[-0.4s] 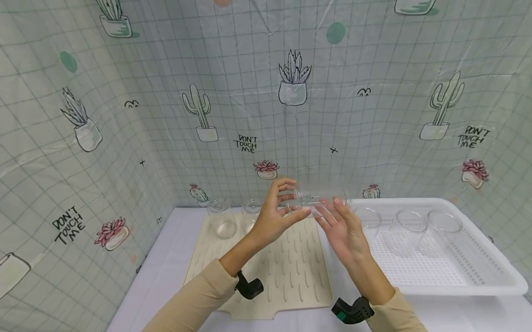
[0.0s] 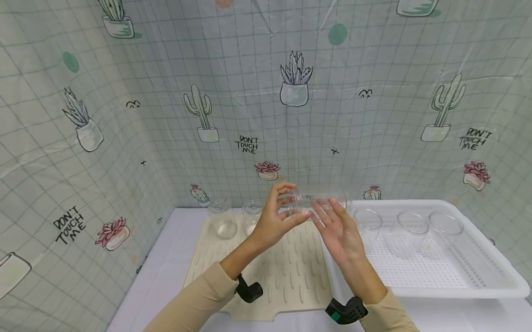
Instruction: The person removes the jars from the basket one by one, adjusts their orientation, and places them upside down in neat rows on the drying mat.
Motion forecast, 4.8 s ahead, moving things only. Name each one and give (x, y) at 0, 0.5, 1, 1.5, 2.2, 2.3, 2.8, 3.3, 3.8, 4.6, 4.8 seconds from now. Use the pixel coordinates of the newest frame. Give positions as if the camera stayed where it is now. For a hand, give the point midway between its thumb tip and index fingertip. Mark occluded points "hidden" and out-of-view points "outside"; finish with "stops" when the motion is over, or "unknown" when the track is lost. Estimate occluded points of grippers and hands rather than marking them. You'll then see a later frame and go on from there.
clear plastic jar: (319, 204) (319, 205) (316, 201) (309, 204) (295, 215) (294, 216) (289, 216) (285, 218) stops
left hand: (302, 199) (296, 199) (269, 210) (241, 228) (230, 255) (230, 257) (230, 266) unknown
right hand: (334, 198) (333, 196) (330, 191) (319, 190) (297, 200) (295, 201) (289, 206) (285, 208) (283, 208) (294, 191) (307, 184)

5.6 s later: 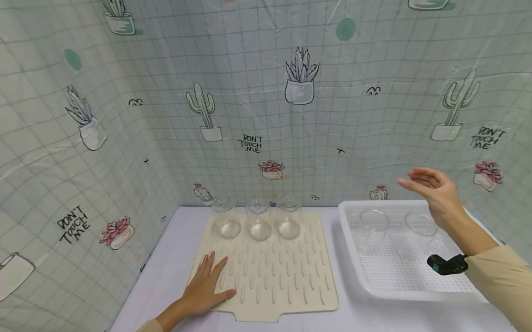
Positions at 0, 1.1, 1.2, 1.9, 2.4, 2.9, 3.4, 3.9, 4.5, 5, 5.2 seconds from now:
clear plastic jar: (447, 237) (447, 237) (447, 237) (447, 237) (447, 236) (456, 231) (474, 222) (486, 212) (463, 202) (415, 195) (391, 194)
right hand: (406, 176) (456, 204) (455, 205) (450, 220) (445, 226) (453, 217) (467, 204) (474, 195) (451, 190) (406, 188) (385, 191)

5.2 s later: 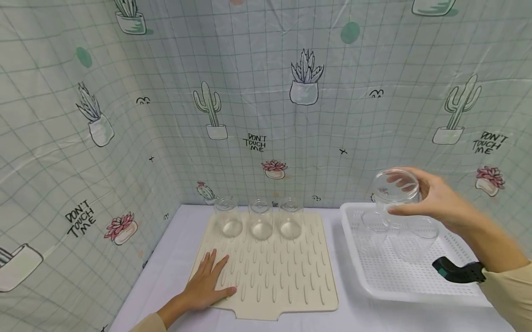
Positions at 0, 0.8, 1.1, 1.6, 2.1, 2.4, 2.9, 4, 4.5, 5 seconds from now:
clear plastic jar: (394, 195) (333, 202) (317, 206) (295, 212) (290, 214) (291, 214) (300, 212) (304, 213) (302, 215) (297, 211)
left hand: (234, 270) (239, 231) (257, 217) (289, 207) (294, 209) (294, 210) (287, 207) (284, 207) (276, 212) (255, 229)
right hand: (387, 192) (330, 204) (314, 207) (295, 212) (292, 214) (292, 216) (314, 205) (317, 208) (316, 207) (309, 202)

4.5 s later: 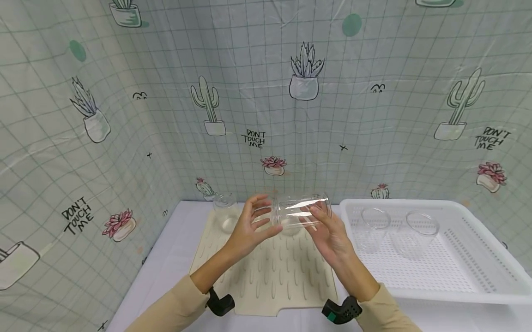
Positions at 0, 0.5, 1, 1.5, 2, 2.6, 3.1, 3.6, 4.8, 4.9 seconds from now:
clear plastic jar: (302, 212) (296, 209) (278, 213) (261, 220) (237, 234) (226, 240) (220, 244) stops
left hand: (275, 209) (254, 226) (232, 241) (223, 256) (222, 264) stops
right hand: (315, 205) (309, 199) (291, 198) (262, 207) (238, 222) (225, 230) (218, 231) (219, 227) (287, 199) (299, 197)

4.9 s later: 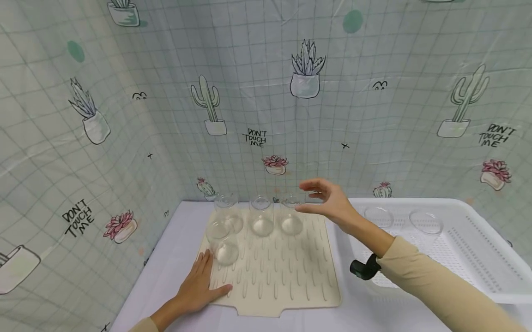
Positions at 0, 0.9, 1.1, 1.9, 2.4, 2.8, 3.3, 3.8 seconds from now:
right hand: (301, 197) (375, 198) (390, 201) (426, 206) (430, 213) (427, 219) (417, 227) (414, 228)

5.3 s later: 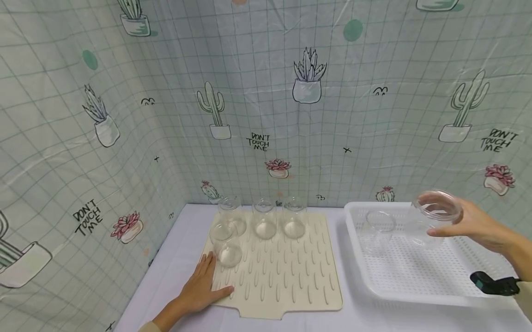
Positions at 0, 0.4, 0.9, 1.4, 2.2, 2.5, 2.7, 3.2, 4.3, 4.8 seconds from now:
clear plastic jar: (431, 219) (408, 215) (380, 210) (359, 208) (330, 209) (323, 211) (320, 211) (323, 210) stops
left hand: (225, 268) (222, 266) (211, 246) (219, 229) (270, 208) (293, 204) (304, 202) (318, 206) (310, 205) (307, 203)
right hand: (421, 213) (400, 212) (374, 209) (355, 210) (329, 209) (324, 208) (322, 208) (322, 212) (351, 201) (351, 207)

